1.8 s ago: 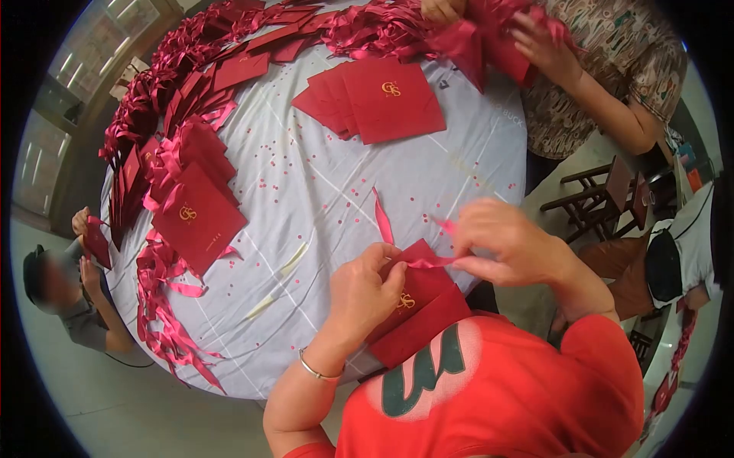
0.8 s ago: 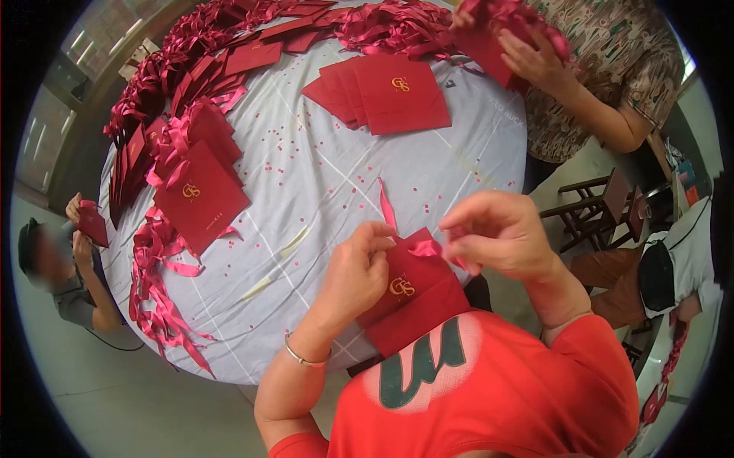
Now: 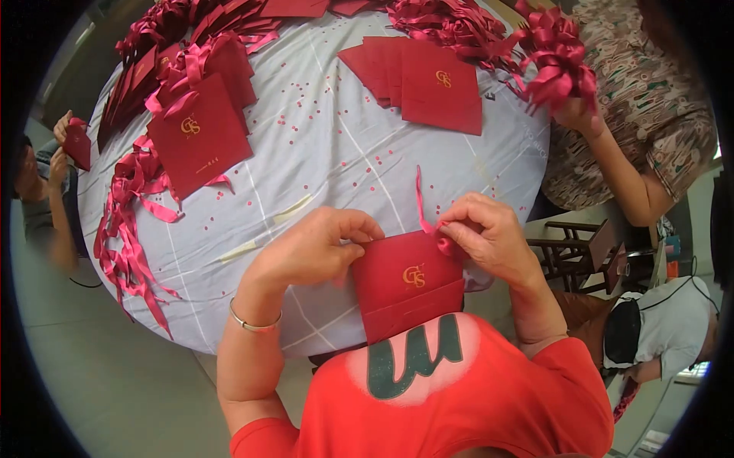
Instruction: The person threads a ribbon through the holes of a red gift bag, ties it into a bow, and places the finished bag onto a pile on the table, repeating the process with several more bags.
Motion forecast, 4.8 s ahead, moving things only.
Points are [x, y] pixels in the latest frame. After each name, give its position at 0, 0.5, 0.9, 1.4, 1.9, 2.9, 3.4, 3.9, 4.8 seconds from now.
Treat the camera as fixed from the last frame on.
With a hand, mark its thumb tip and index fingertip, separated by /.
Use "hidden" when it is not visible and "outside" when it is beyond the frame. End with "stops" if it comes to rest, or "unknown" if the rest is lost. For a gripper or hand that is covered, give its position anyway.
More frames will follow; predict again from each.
red gift bag with gold logo: [409, 284] [400, 288] [395, 290] [392, 292] [389, 295] [393, 298] [416, 293] [426, 285] [416, 290]
pink satin ribbon: [436, 232] [409, 231] [402, 228] [402, 218] [400, 218] [391, 196] [439, 279] [400, 219] [405, 254]
left hand: [356, 251]/[374, 243] [355, 250]/[371, 255] [360, 253]/[370, 259] [362, 249]/[370, 252] [362, 252]/[370, 254] [359, 255]/[367, 255] [386, 272]/[372, 260] [384, 277]/[377, 264] [377, 260]/[378, 248]
right hand: [447, 226]/[446, 221] [418, 246]/[413, 240] [401, 252]/[399, 243] [394, 258]/[389, 254] [385, 263]/[383, 257] [382, 246]/[387, 238] [394, 259]/[377, 252] [376, 168]/[379, 149] [402, 190]/[407, 183]

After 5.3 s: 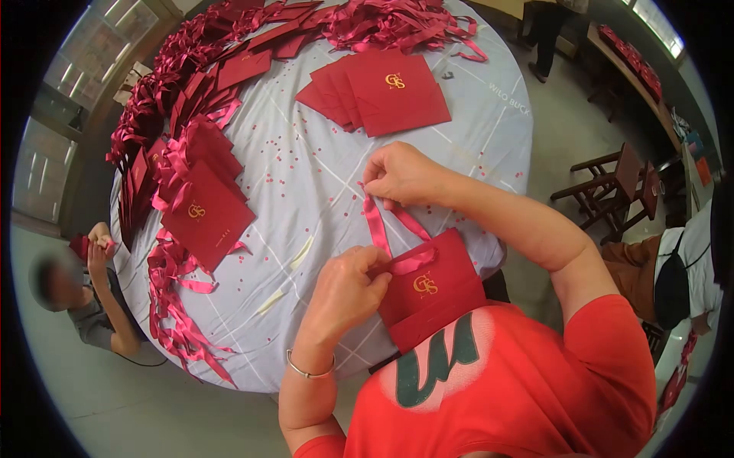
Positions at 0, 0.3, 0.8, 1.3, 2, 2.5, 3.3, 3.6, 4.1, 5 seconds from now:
red gift bag with gold logo: [429, 290] [429, 290] [441, 295] [438, 294] [427, 307] [429, 301] [369, 266] [392, 284] [416, 274] [411, 295]
pink satin ribbon: [411, 262] [410, 262] [410, 242] [416, 255] [401, 274] [401, 282] [318, 244] [357, 211] [368, 197] [354, 214]
left hand: [385, 277]/[383, 262] [383, 279]/[381, 265] [423, 262]/[414, 252] [422, 260]/[410, 255] [369, 252]/[362, 254] [389, 280]/[363, 273] [303, 227]/[310, 227] [318, 241]/[315, 241] [355, 249]/[343, 249] [338, 228]/[364, 234]
right hand: [371, 188]/[369, 188] [371, 182]/[368, 182] [368, 183]/[365, 183] [368, 175]/[366, 175] [430, 252]/[433, 242] [477, 311]/[484, 310] [417, 295]/[398, 291] [409, 292]/[410, 274] [417, 29]/[422, 40] [395, 264]/[349, 233]

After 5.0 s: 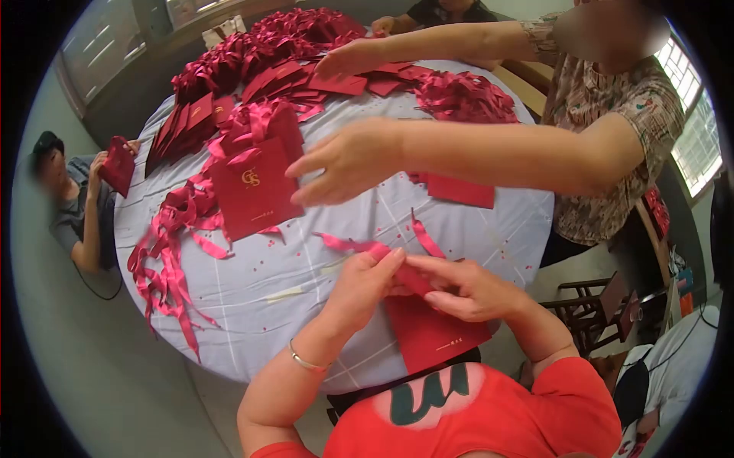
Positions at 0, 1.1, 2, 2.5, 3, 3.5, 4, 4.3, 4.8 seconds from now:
red gift bag with gold logo: [436, 326] [436, 326] [434, 315] [447, 313] [444, 312] [448, 317] [448, 315] [446, 317] [444, 321]
pink satin ribbon: [425, 238] [425, 238] [440, 240] [452, 238] [451, 234] [447, 242] [448, 240] [445, 242] [444, 245]
pink satin ribbon: [396, 266] [496, 257] [508, 263] [508, 263] [512, 261] [509, 256] stops
left hand: [401, 250]/[415, 264] [418, 272]/[421, 272] [395, 265]/[382, 278] [430, 270]/[421, 263] [435, 270]/[431, 264] [440, 281]/[444, 278] stops
right hand: [433, 295]/[408, 257] [425, 279]/[420, 258] [440, 321]/[441, 312] [442, 322]/[443, 311] [447, 319]/[449, 309] [479, 286]/[483, 278] [472, 287]/[475, 279] [471, 285]/[473, 278] [464, 288]/[469, 282]

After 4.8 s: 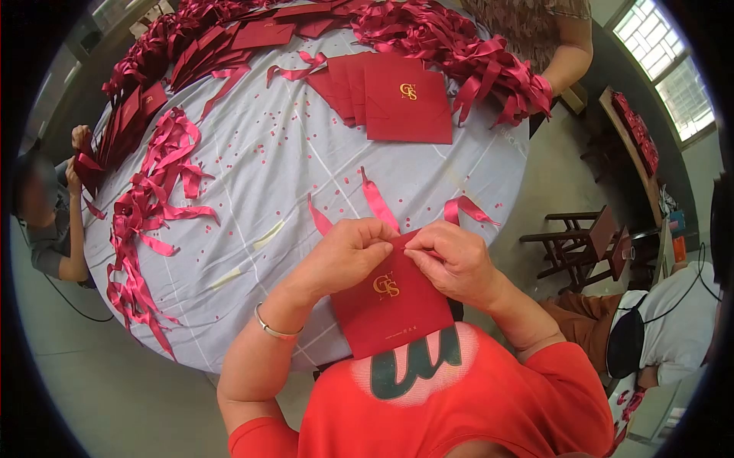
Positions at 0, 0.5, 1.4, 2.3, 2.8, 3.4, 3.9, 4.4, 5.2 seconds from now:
red gift bag with gold logo: [391, 295] [392, 298] [405, 311] [394, 317] [394, 317] [392, 313] [391, 313] [374, 313] [377, 314]
pink satin ribbon: [378, 204] [375, 202] [326, 233] [319, 238] [323, 237] [320, 231] [320, 233] [359, 222] [357, 223]
pink satin ribbon: [460, 208] [459, 209] [450, 271] [425, 248] [425, 251] [456, 267] [444, 261] [428, 292] [379, 242]
left hand: [385, 247]/[396, 243] [385, 245]/[396, 243] [407, 261]/[395, 246] [401, 263]/[386, 251] [401, 262]/[391, 251] [396, 260]/[387, 252] [391, 257]/[387, 250] [350, 262]/[362, 251] [344, 271]/[353, 275]
right hand: [412, 253]/[417, 247] [401, 253]/[406, 249] [400, 238]/[387, 237] [364, 176]/[365, 166] [368, 165]/[370, 166] [498, 285]/[479, 264] [467, 251]/[475, 243] [397, 271]/[394, 261] [396, 266]/[385, 253]

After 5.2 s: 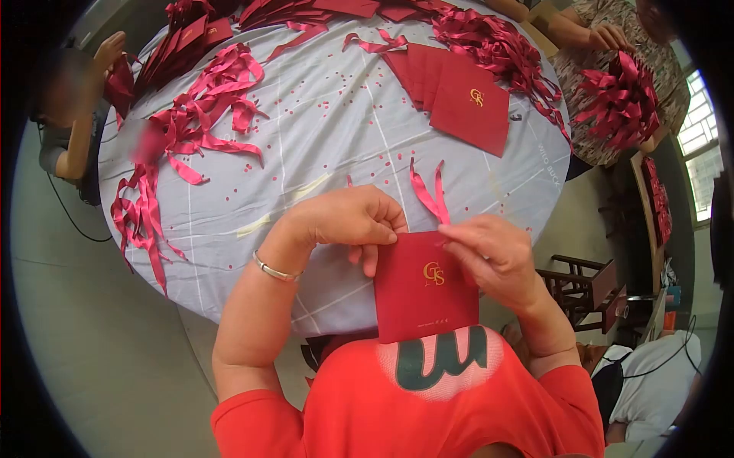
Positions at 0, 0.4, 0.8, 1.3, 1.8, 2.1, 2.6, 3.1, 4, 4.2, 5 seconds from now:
red gift bag with gold logo: [425, 286] [421, 285] [418, 285] [410, 294] [434, 294] [444, 291] [447, 292] [451, 294] [446, 292] stops
pink satin ribbon: [424, 195] [421, 193] [420, 192] [421, 195] [423, 174] hidden hidden hidden hidden hidden hidden
pink satin ribbon: [443, 218] [439, 214] [437, 212] [439, 213] [449, 276] [453, 276] [449, 282] [445, 292] [437, 282] [440, 268] [438, 263]
left hand: [392, 240]/[399, 247] [394, 238]/[396, 246] [391, 238]/[398, 245] [390, 240]/[399, 245] [403, 259]/[400, 244] [408, 259]/[398, 248] [414, 262]/[418, 257] [411, 275]/[421, 266] [407, 276]/[414, 261] [407, 275]/[412, 259] [413, 261]/[424, 243]
right hand: [450, 245]/[448, 228] [426, 255]/[429, 245] [421, 253]/[424, 247] [411, 260]/[411, 260] [419, 230]/[413, 224] [417, 245]/[402, 239] [415, 255]/[401, 239] [419, 254]/[398, 240] [409, 243]/[394, 218] [411, 211]/[403, 195] [405, 205]/[396, 197]

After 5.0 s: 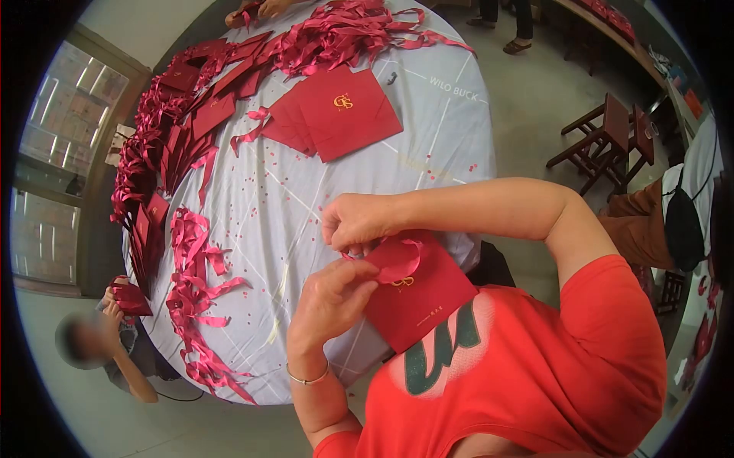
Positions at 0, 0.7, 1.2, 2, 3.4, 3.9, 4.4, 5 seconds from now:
red gift bag with gold logo: [416, 292] [414, 291] [412, 293] [414, 291] [394, 295] [388, 306] [388, 314] [365, 274]
pink satin ribbon: hidden hidden hidden [367, 231] [330, 244] [311, 254] [319, 270] [298, 237]
pink satin ribbon: [398, 270] [393, 263] [388, 262] [383, 259] [369, 266] [361, 278] [359, 283] [336, 232]
left hand: [370, 287]/[369, 268] [362, 280]/[363, 275] [355, 276]/[356, 274] [362, 282]/[358, 271] [341, 262]/[341, 263] [298, 247]/[293, 248] [251, 251]/[247, 242] [223, 267]/[213, 256]
right hand: [339, 249]/[333, 245] [337, 248]/[332, 245] [336, 240]/[324, 236] [323, 206]/[319, 201] [379, 248]/[385, 240] [374, 257]/[379, 248] [375, 272]/[371, 254] [355, 223]/[350, 205]

